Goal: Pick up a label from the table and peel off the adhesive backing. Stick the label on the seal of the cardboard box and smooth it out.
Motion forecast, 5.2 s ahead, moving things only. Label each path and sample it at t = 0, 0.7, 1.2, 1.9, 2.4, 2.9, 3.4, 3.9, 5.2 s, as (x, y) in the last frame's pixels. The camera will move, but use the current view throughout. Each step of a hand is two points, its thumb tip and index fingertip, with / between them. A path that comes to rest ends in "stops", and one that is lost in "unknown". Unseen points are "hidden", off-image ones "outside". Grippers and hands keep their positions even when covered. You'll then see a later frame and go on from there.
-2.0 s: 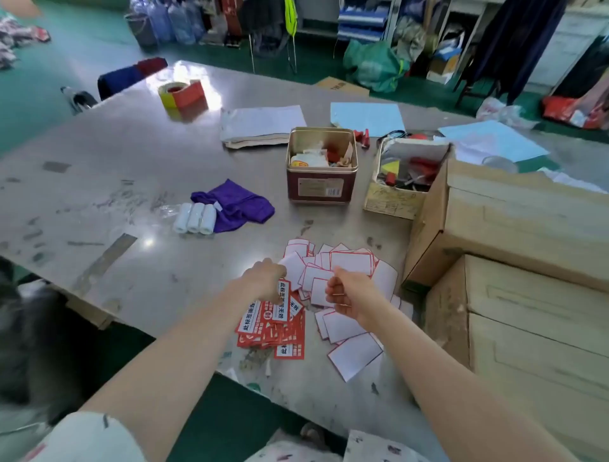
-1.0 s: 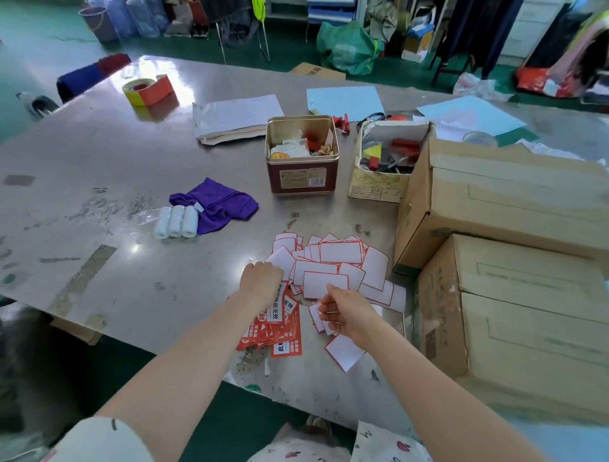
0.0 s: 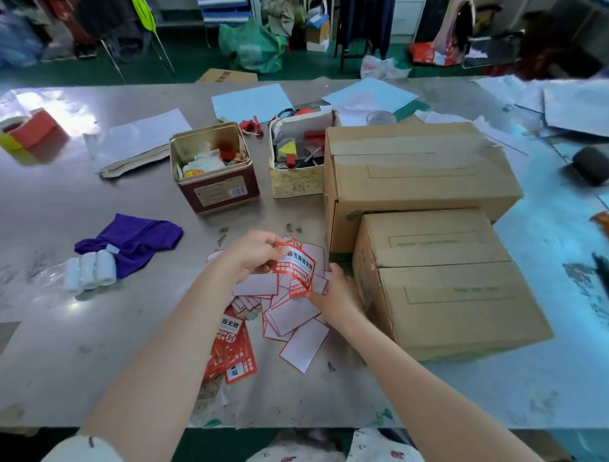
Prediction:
red and white seal label: (295, 261) (288, 251) (305, 236) (312, 222) (307, 226) (308, 228) (306, 223) (308, 228) (342, 223)
red and white seal label: (301, 284) (314, 282) (321, 281) stops
white label backing paper: hidden hidden hidden hidden hidden hidden (305, 239) (275, 274) hidden
left hand: (288, 250)/(290, 250) (268, 248)/(275, 250) (296, 238)/(306, 231) (303, 227)/(315, 225) (299, 223)/(309, 221) (306, 227)/(315, 225) (292, 227)/(290, 228) (253, 257)/(259, 251) (315, 225)/(325, 227)
right hand: (303, 290)/(329, 262) (324, 273)/(338, 255) (319, 245)/(311, 235) (326, 229)/(318, 221) (315, 230)/(308, 222) (311, 226)/(308, 215) (329, 223)/(315, 215) (325, 216)/(314, 214) (400, 213)/(396, 205)

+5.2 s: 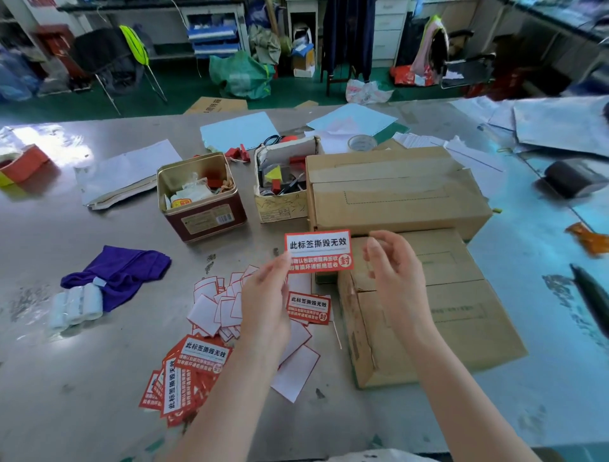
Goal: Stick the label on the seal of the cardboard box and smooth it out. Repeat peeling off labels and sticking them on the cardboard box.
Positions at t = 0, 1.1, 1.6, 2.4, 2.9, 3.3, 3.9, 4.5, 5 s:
red and white seal label: (318, 251) (365, 285) (366, 287) (366, 286) (367, 286) (377, 286) (376, 284) (371, 291) (374, 290)
left hand: (292, 254)/(302, 256) (339, 286)/(343, 290) (343, 289)/(346, 293) (343, 280)/(330, 285) (348, 297)/(342, 298) (390, 316)/(378, 276) (428, 326)/(403, 276) (392, 313)/(361, 283) (291, 280)/(309, 282)
right hand: (372, 240)/(368, 233) (392, 263)/(396, 284) (392, 264)/(399, 286) (393, 265)/(393, 279) (393, 266)/(392, 279) (392, 267)/(395, 283) (442, 254)/(425, 270) (395, 283)/(384, 278) (349, 274)/(348, 275)

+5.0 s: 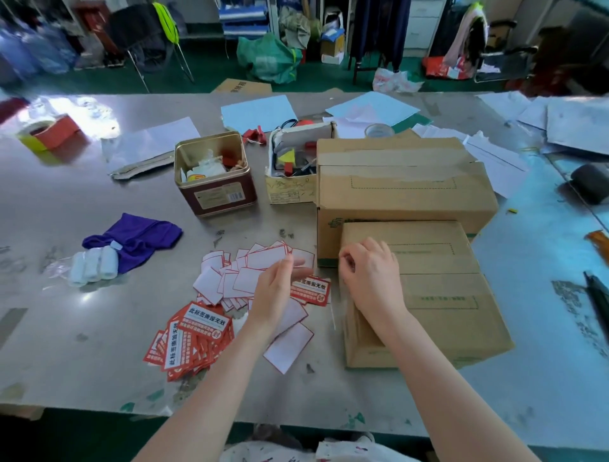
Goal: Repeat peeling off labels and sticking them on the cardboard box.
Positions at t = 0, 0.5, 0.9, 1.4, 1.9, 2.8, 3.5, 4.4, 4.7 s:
red and white seal label: (310, 290) (290, 283) (297, 284) (294, 275) (265, 289) (251, 291) (258, 289) (292, 280) (288, 278)
red and white seal label: hidden hidden hidden hidden hidden hidden (178, 277) (242, 292) (238, 296)
left hand: (288, 256)/(307, 260) (267, 275)/(278, 271) (284, 277)/(282, 270) (283, 272)/(287, 271) (268, 273)/(271, 282) (256, 284)/(251, 284) (254, 283)/(252, 283) (248, 293)/(254, 294) (263, 299)/(258, 295)
right hand: (346, 256)/(345, 257) (298, 282)/(297, 278) (298, 290)/(305, 277) (284, 280)/(291, 266) (268, 282)/(260, 282) (253, 296)/(251, 286) (269, 294)/(258, 282) (299, 279)/(298, 272) (298, 280)/(295, 268)

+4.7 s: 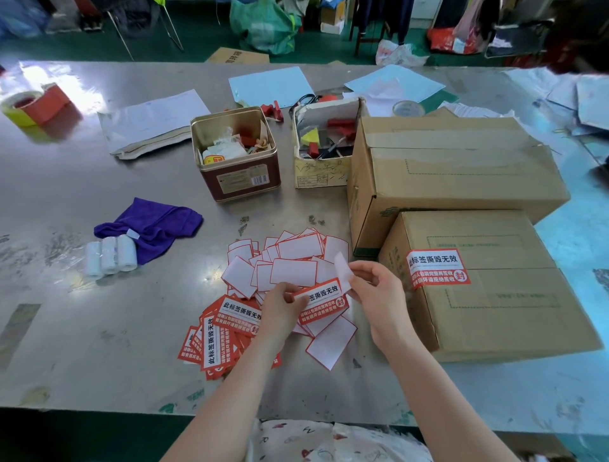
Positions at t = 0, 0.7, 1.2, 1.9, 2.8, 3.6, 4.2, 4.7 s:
red and white seal label: (344, 272) (331, 272) (321, 254) (318, 274) (330, 270) (325, 290) (344, 271) (345, 269)
white label backing paper: hidden hidden hidden hidden hidden (314, 312) (309, 292) (310, 289)
left hand: (306, 293)/(299, 289) (307, 266)/(317, 276) (313, 265)/(323, 268) (314, 269)/(321, 271) (323, 276)/(323, 286) (306, 300)/(318, 302) (289, 288)/(289, 279) (305, 266)/(303, 261)
right hand: (353, 274)/(349, 261) (350, 266)/(342, 254) (338, 268)/(328, 264) (328, 273)/(320, 267) (322, 276)/(314, 279) (335, 268)/(329, 279) (364, 251)/(353, 259) (355, 248)/(349, 251)

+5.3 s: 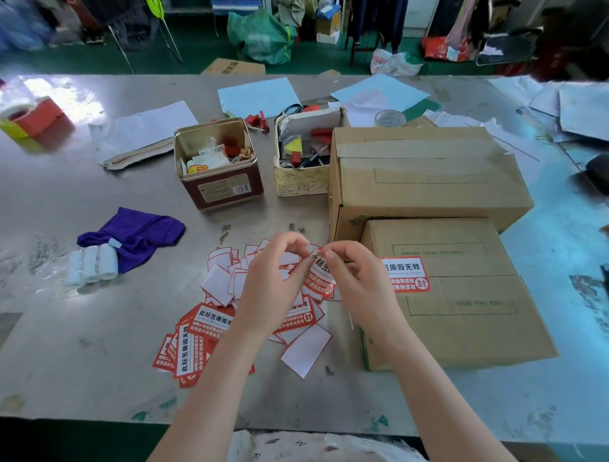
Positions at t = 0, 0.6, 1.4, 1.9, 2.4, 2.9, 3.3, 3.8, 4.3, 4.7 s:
red and white seal label: (321, 271) (421, 253) (456, 268) (458, 274) (457, 274) (460, 275) (462, 276) (464, 276) (455, 272) (459, 275)
left hand: (316, 256)/(312, 243) (370, 247)/(371, 241) (409, 280)/(412, 254) (411, 283)/(415, 258) (411, 285)/(419, 274) (455, 286)/(414, 263) (445, 311)/(429, 293) (449, 312)/(428, 293) (521, 306)/(489, 255) (473, 311)/(444, 266)
right hand: (328, 249)/(320, 250) (465, 235)/(460, 222) (494, 254)/(483, 264) (495, 258)/(483, 268) (495, 258)/(484, 271) (492, 259)/(484, 273) (494, 260)/(489, 276) (536, 260)/(523, 259) (542, 261)/(526, 267) (503, 269)/(486, 263)

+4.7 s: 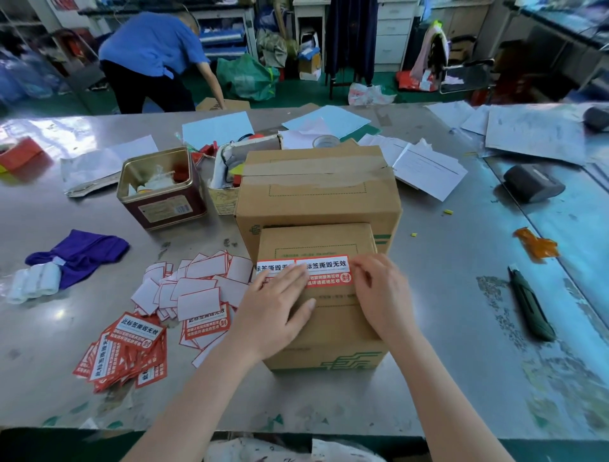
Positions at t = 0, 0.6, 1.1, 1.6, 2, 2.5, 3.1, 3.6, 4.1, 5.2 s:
red and white seal label: (207, 324) (207, 324) (207, 324) (202, 321) (207, 315) (207, 313) (179, 295) (173, 306) (174, 304) (186, 295)
left hand: (315, 298)/(311, 263) (238, 285)/(241, 259) (169, 309)/(177, 297) (178, 320)/(187, 320) (177, 318)/(185, 315) (177, 324)/(186, 324) (166, 305)/(172, 306) (165, 301)/(171, 304) (168, 296)/(175, 301) (167, 296)/(178, 296)
right hand: (359, 264)/(350, 260) (283, 293)/(273, 286) (201, 293)/(196, 285) (212, 313)/(220, 312) (222, 305)/(222, 298) (224, 292)/(221, 284) (174, 304)/(175, 296) (173, 302)/(173, 298) (170, 300)/(171, 299) (189, 286)/(185, 292)

